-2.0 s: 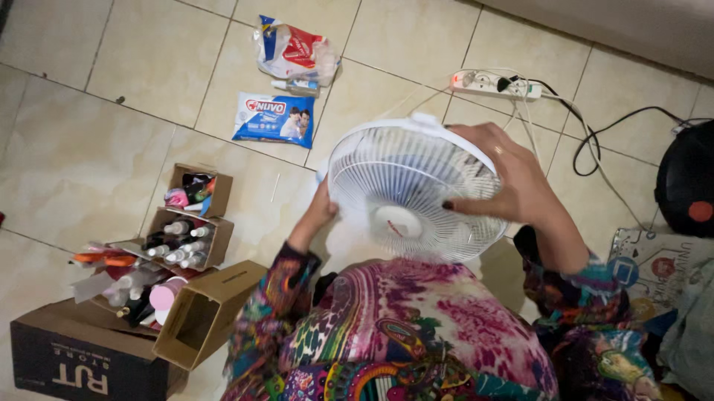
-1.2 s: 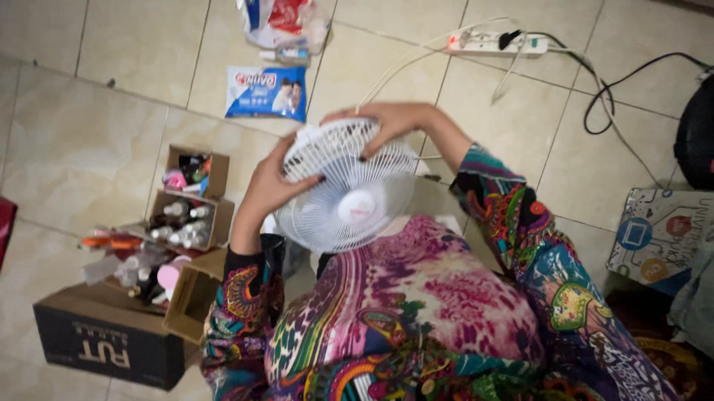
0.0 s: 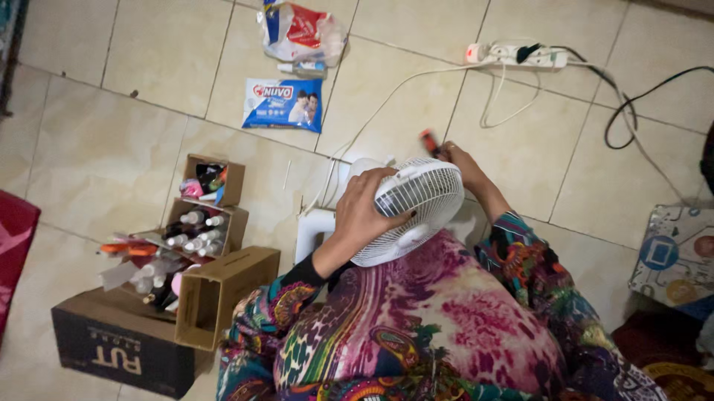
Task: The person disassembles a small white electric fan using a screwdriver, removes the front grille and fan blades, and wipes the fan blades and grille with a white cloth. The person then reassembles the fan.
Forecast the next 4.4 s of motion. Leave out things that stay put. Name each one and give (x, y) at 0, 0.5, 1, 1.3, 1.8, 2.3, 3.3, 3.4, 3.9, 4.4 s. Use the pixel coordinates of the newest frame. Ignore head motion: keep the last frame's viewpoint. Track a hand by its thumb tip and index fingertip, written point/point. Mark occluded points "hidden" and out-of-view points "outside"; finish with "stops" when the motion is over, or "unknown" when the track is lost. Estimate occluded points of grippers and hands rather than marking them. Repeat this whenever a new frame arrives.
small white electric fan: (402, 212) (442, 164) (395, 203) (391, 209) (396, 214) (397, 214) (409, 220) stops
black and orange screwdriver: (437, 151) (559, 132) (478, 196) (676, 155) (509, 172) (458, 191) (517, 187) (512, 189) (532, 185) (539, 179)
left hand: (407, 215)/(392, 172) (392, 123)/(400, 71) (384, 98)/(401, 103) (362, 112)/(381, 115) (373, 117)/(393, 115) (374, 115)/(393, 117) (419, 123)/(430, 122) (425, 123)/(436, 122) (432, 123)/(441, 123) (430, 115)/(441, 122)
right hand: (438, 157)/(440, 154) (572, 144)/(542, 141) (479, 210)/(468, 193) (656, 171)/(657, 126) (484, 176)/(534, 159) (430, 198)/(451, 176) (479, 195)/(519, 176) (484, 205)/(515, 176) (551, 240)/(560, 198) (558, 209)/(567, 184)

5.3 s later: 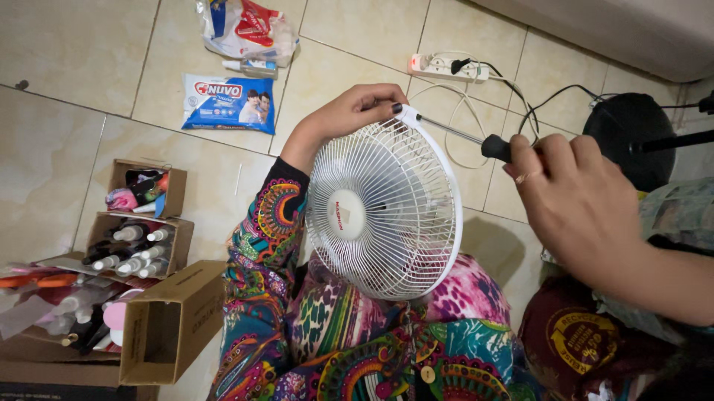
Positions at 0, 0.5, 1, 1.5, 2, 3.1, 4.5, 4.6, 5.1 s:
black and orange screwdriver: (493, 147) (489, 157) (485, 159) (480, 162) (485, 150) (484, 158) (486, 142) (483, 150) (475, 148)
right hand: (518, 179)/(519, 152) (503, 177)/(511, 161) (492, 184)/(504, 164) (497, 189)/(486, 166) (508, 170)/(499, 128) (499, 179)/(501, 162) (512, 158)/(503, 147) (502, 162)/(499, 150) (503, 176)/(474, 147)

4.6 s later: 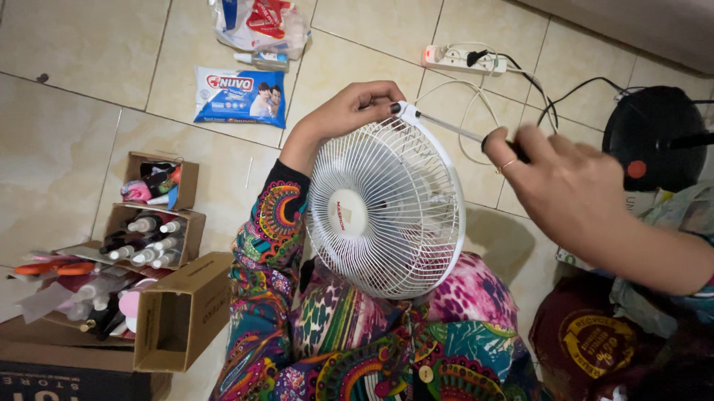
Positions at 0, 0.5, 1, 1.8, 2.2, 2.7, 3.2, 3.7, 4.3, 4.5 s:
right hand: (509, 155)/(505, 143) (510, 170)/(479, 140) (507, 174)/(505, 148) (494, 166)/(496, 141) (492, 158)/(482, 127) (493, 164)/(481, 130) (487, 168)/(480, 137) (492, 168)/(474, 142) (488, 166)/(473, 130) (479, 154)/(487, 134)

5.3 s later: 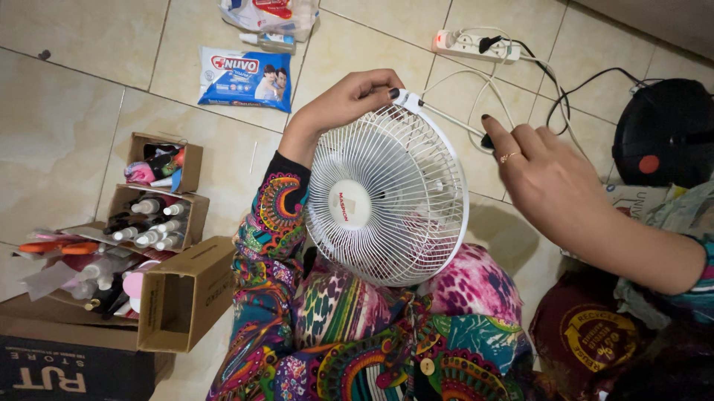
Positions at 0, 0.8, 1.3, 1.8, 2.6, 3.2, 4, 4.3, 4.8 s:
small white electric fan: (387, 193) (386, 192) (386, 192) (385, 192) (384, 191) (385, 191) (384, 191) (382, 184) (372, 166)
black and orange screwdriver: (488, 140) (488, 137) (490, 139) (491, 136) (487, 136) (489, 137) (474, 154) (469, 141) (454, 123)
left hand: (395, 100)/(401, 102) (395, 99)/(400, 103) (396, 102)/(401, 103) (394, 99)/(400, 102) (391, 98)/(397, 102) (392, 99)/(397, 102) (392, 109)/(391, 110) (394, 111)/(390, 112) (395, 121)/(390, 119)
right hand: (507, 166)/(489, 119) (507, 159)/(503, 139) (506, 159)/(506, 142) (503, 154)/(505, 131) (494, 161)/(501, 135) (489, 158)/(496, 121) (479, 167)/(471, 145) (476, 153)/(465, 136) (456, 133)/(453, 121)

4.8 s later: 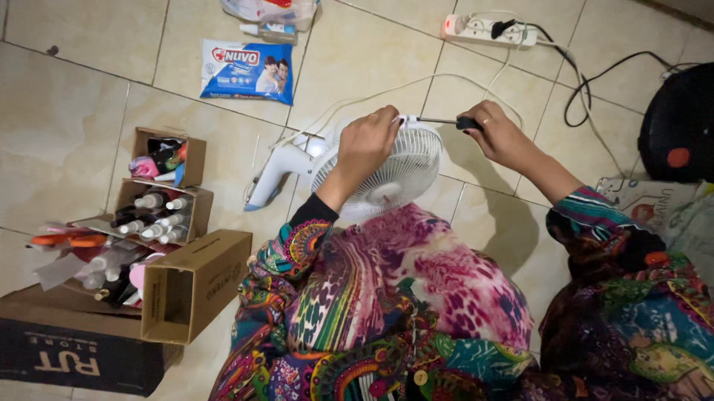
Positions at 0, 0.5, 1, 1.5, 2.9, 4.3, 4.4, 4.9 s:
black and orange screwdriver: (463, 123) (458, 133) (464, 123) (465, 125) (461, 132) stops
left hand: (398, 123)/(393, 121) (399, 127)/(394, 122) (398, 138)/(391, 125) stops
right hand: (465, 133)/(462, 120) (459, 149)/(454, 125) (465, 137)/(464, 118) (467, 134)/(462, 118) (463, 143)/(460, 127) (454, 143)/(449, 130) (454, 145)/(451, 130) (454, 144)/(457, 128)

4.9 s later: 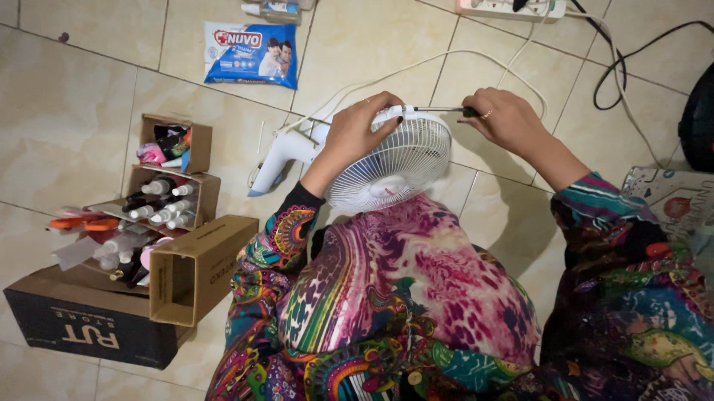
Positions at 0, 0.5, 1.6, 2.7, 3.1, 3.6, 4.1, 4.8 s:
black and orange screwdriver: (467, 110) (461, 107) (458, 108) (461, 112) (462, 106) (459, 91) (456, 97) (458, 90)
left hand: (399, 121)/(398, 108) (402, 121)/(396, 108) (400, 117)/(395, 110) (403, 116)/(397, 109) (403, 115)/(398, 108) (397, 98)/(391, 92) stops
right hand: (463, 123)/(466, 106) (463, 117)/(459, 99) (465, 120)/(453, 98) (463, 122)/(459, 106) (469, 115)/(460, 97) (466, 103)/(460, 87) (461, 110)/(455, 87) (466, 102)/(453, 82)

